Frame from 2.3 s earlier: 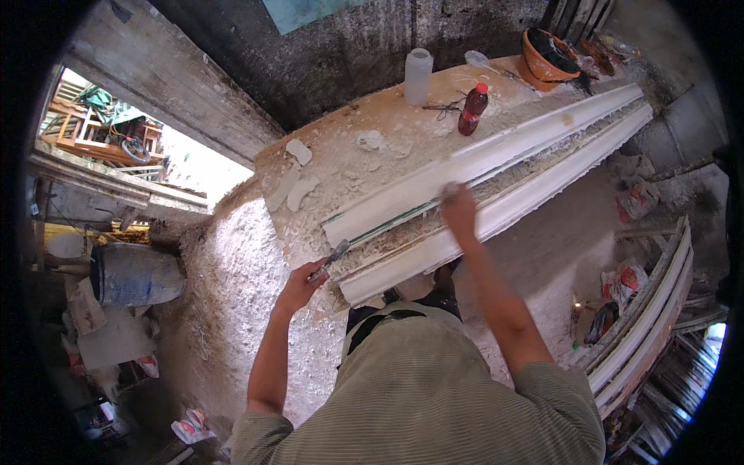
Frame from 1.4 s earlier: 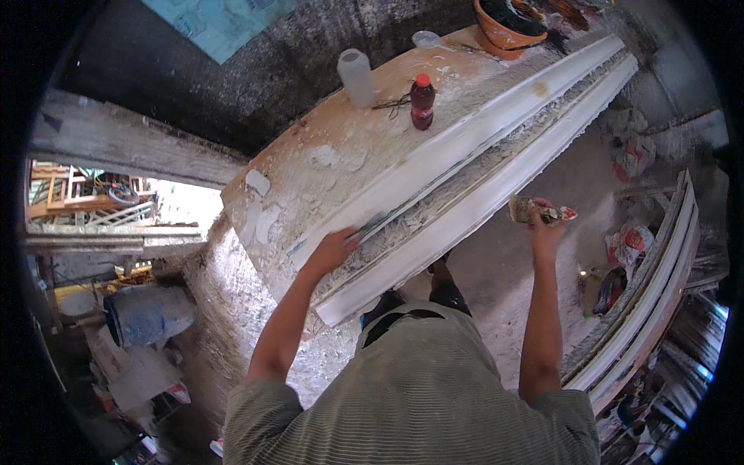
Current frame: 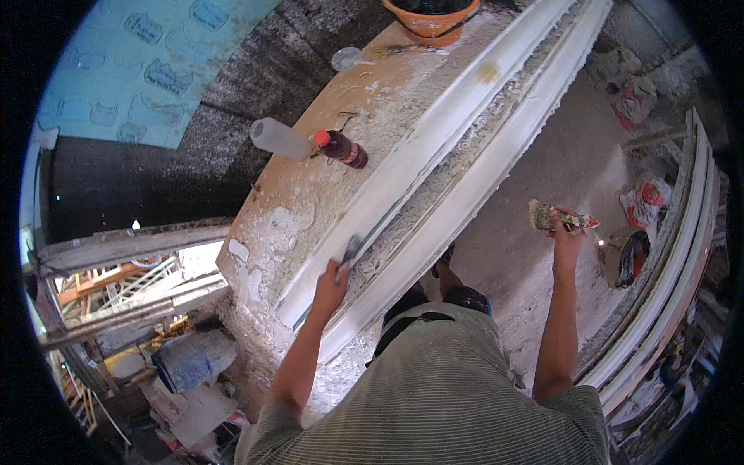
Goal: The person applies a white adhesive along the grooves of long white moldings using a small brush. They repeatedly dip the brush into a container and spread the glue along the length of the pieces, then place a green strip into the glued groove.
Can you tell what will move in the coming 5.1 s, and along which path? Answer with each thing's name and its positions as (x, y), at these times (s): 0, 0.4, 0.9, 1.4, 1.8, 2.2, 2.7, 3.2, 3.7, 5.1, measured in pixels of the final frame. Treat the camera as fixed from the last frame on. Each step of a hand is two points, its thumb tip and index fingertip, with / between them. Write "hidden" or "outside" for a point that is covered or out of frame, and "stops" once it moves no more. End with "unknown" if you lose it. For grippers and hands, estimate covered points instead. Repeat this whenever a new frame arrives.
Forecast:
metal putty knife: (348, 256) (412, 175) (417, 163) (377, 227) (449, 147) (421, 209) (330, 300) (368, 245) (408, 182) (516, 63)
paintbrush with red-tipped handle: (557, 217) (566, 248) (574, 199) (595, 163) (560, 153) (462, 122) (376, 224) (544, 97) (477, 103) (604, 45)
left hand: (349, 270)/(340, 264) (411, 187)/(401, 182) (415, 174)/(406, 174) (375, 242)/(375, 226) (447, 164)/(449, 148) (422, 225)/(415, 208) (330, 316)/(325, 305) (361, 257)/(364, 246) (403, 195)/(402, 194) (513, 68)/(511, 74)
right hand: (554, 213)/(558, 208) (564, 242)/(568, 237) (578, 197)/(576, 192) (597, 159)/(595, 156) (562, 145)/(560, 143) (465, 128)/(458, 118) (386, 234)/(374, 228) (550, 101)/(554, 97) (481, 107)/(476, 100) (611, 45)/(611, 45)

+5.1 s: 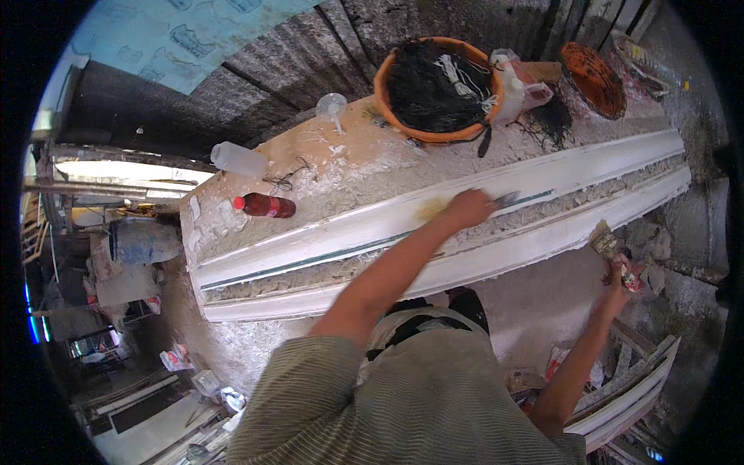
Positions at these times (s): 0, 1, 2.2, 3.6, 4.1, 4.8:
metal putty knife: (501, 202) (304, 257) (419, 233) (503, 197) (608, 161) (644, 153)
paintbrush with red-tipped handle: (614, 253) (550, 276) (622, 191) (649, 255) (681, 241) (681, 260)
left hand: (491, 207)/(487, 209) (301, 266)/(302, 264) (406, 245)/(412, 234) (501, 205)/(491, 203) (606, 165)/(596, 166) (640, 157)/(633, 154)
right hand: (619, 262)/(624, 258) (554, 284)/(560, 278) (624, 193)/(625, 192) (655, 260)/(654, 258) (684, 248)/(684, 246) (685, 263)/(682, 262)

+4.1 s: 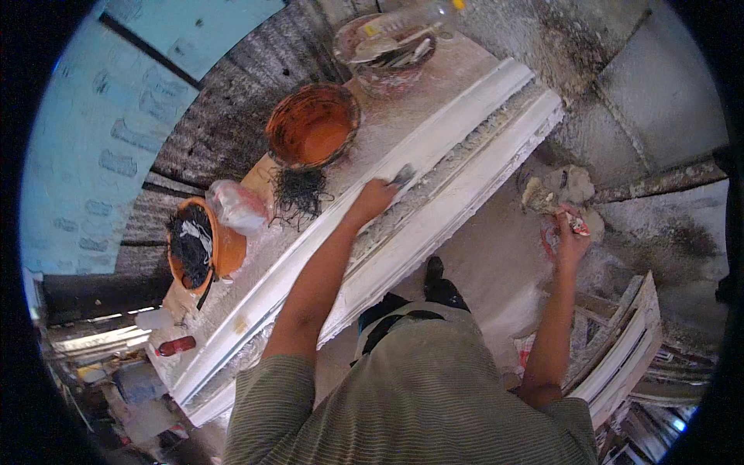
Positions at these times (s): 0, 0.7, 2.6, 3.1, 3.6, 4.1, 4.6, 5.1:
metal putty knife: (399, 179) (459, 128) (249, 344) (281, 309) (389, 197) (386, 211) (453, 145) (417, 179)
paintbrush with red-tipped handle: (551, 206) (574, 221) (395, 192) (479, 179) (468, 159) (568, 126) (571, 117) (573, 144)
left hand: (394, 188)/(389, 193) (452, 138)/(446, 138) (249, 356)/(246, 348) (275, 322)/(278, 314) (382, 209)/(383, 203) (376, 225)/(379, 215) (440, 156)/(437, 153) (408, 192)/(406, 187)
right hand: (560, 213)/(562, 207) (580, 224)/(578, 222) (379, 222)/(380, 216) (482, 182)/(480, 174) (473, 164)/(472, 157) (573, 129)/(571, 127) (578, 119)/(577, 118) (579, 146)/(580, 145)

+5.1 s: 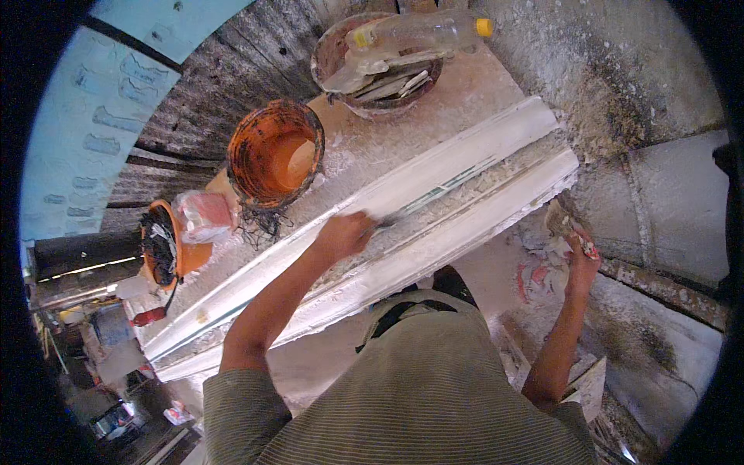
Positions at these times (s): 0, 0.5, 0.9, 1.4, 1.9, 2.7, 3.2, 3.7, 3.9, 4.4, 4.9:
metal putty knife: (382, 223) (315, 261) (493, 150) (467, 165) (483, 154) (550, 115) (320, 202) (308, 286) (310, 273) (406, 213) (545, 129)
paintbrush with red-tipped handle: (570, 229) (570, 214) (588, 184) (598, 193) (600, 197) (599, 201) (369, 224) (516, 136) (359, 232) (534, 150) (607, 174)
left hand: (369, 236)/(369, 229) (316, 268)/(317, 267) (488, 158)/(476, 169) (471, 166)/(458, 176) (487, 157)/(478, 170) (548, 123)/(535, 123) (332, 220)/(323, 208) (305, 300)/(302, 285) (305, 290)/(306, 275) (396, 225)/(399, 214) (537, 138)/(535, 134)
right hand: (574, 236)/(577, 231) (575, 217)/(576, 213) (592, 191)/(592, 187) (600, 197)/(600, 196) (605, 202)/(604, 199) (598, 204)/(598, 199) (382, 239)/(379, 233) (513, 147)/(507, 136) (375, 229)/(370, 223) (536, 146)/(538, 144) (609, 173)/(609, 171)

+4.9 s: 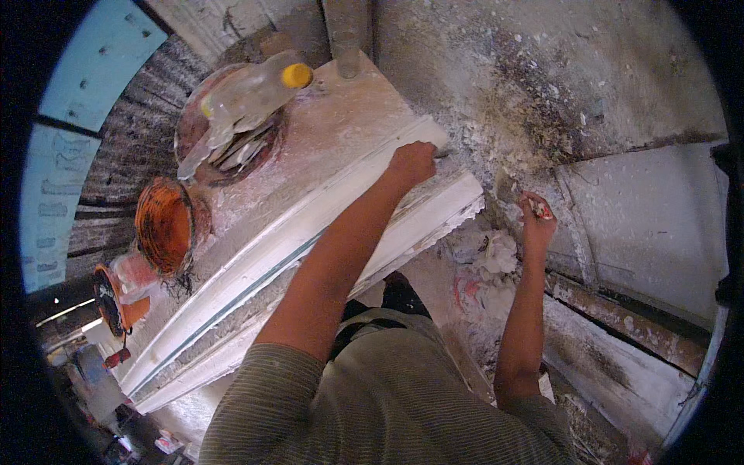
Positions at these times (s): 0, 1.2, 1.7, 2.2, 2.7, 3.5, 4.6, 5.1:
metal putty knife: (441, 152) (249, 294) (250, 292) (253, 295) (254, 299) (244, 432) (199, 447) (169, 441)
paintbrush with red-tipped handle: (522, 198) (467, 141) (447, 149) (403, 156) (360, 166) (201, 293) (94, 352) (89, 324)
dark red bottle with red cap: (117, 358) (117, 358) (117, 358) (117, 358) (117, 358) (117, 358) (107, 358) (102, 331)
left hand: (429, 166)/(429, 160) (269, 279)/(267, 282) (268, 277)/(269, 282) (273, 276)/(272, 282) (271, 287)/(272, 290) (246, 427)/(249, 426) (200, 444)/(201, 445) (171, 440)/(172, 439)
right hand: (524, 197)/(525, 194) (478, 137)/(483, 136) (456, 145)/(458, 144) (411, 149)/(410, 146) (360, 167)/(359, 163) (191, 289)/(195, 287) (97, 358)/(95, 349) (93, 329)/(91, 323)

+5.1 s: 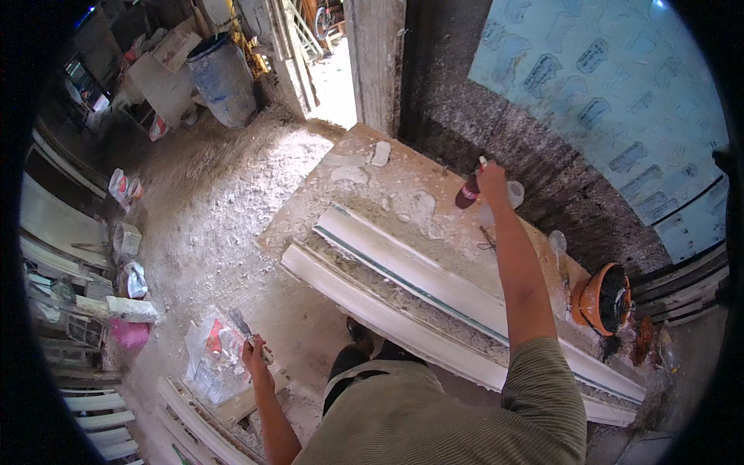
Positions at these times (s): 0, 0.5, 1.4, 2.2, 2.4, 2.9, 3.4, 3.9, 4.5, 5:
metal putty knife: (245, 330) (267, 309) (352, 225) (343, 217) (402, 253) (432, 271) (481, 299) (477, 299) (327, 202) (351, 218)
paintbrush with red-tipped handle: (482, 163) (487, 169) (454, 352) (436, 355) (435, 354) (438, 359) (455, 360) (457, 380) (441, 330) (417, 315)
left hand: (258, 339)/(259, 338) (274, 316)/(274, 309) (338, 219)/(340, 215) (339, 216)/(339, 214) (386, 244)/(387, 241) (419, 265)/(419, 261) (470, 295)/(468, 288) (467, 298)/(464, 291) (315, 204)/(319, 204) (339, 216)/(341, 213)
right hand: (476, 172)/(487, 169) (477, 174)/(491, 163) (467, 353)/(464, 357) (451, 360)/(445, 360) (450, 362)/(444, 361) (454, 369)/(446, 368) (471, 369)/(464, 368) (470, 392)/(462, 389) (458, 338)/(454, 337) (434, 319)/(431, 320)

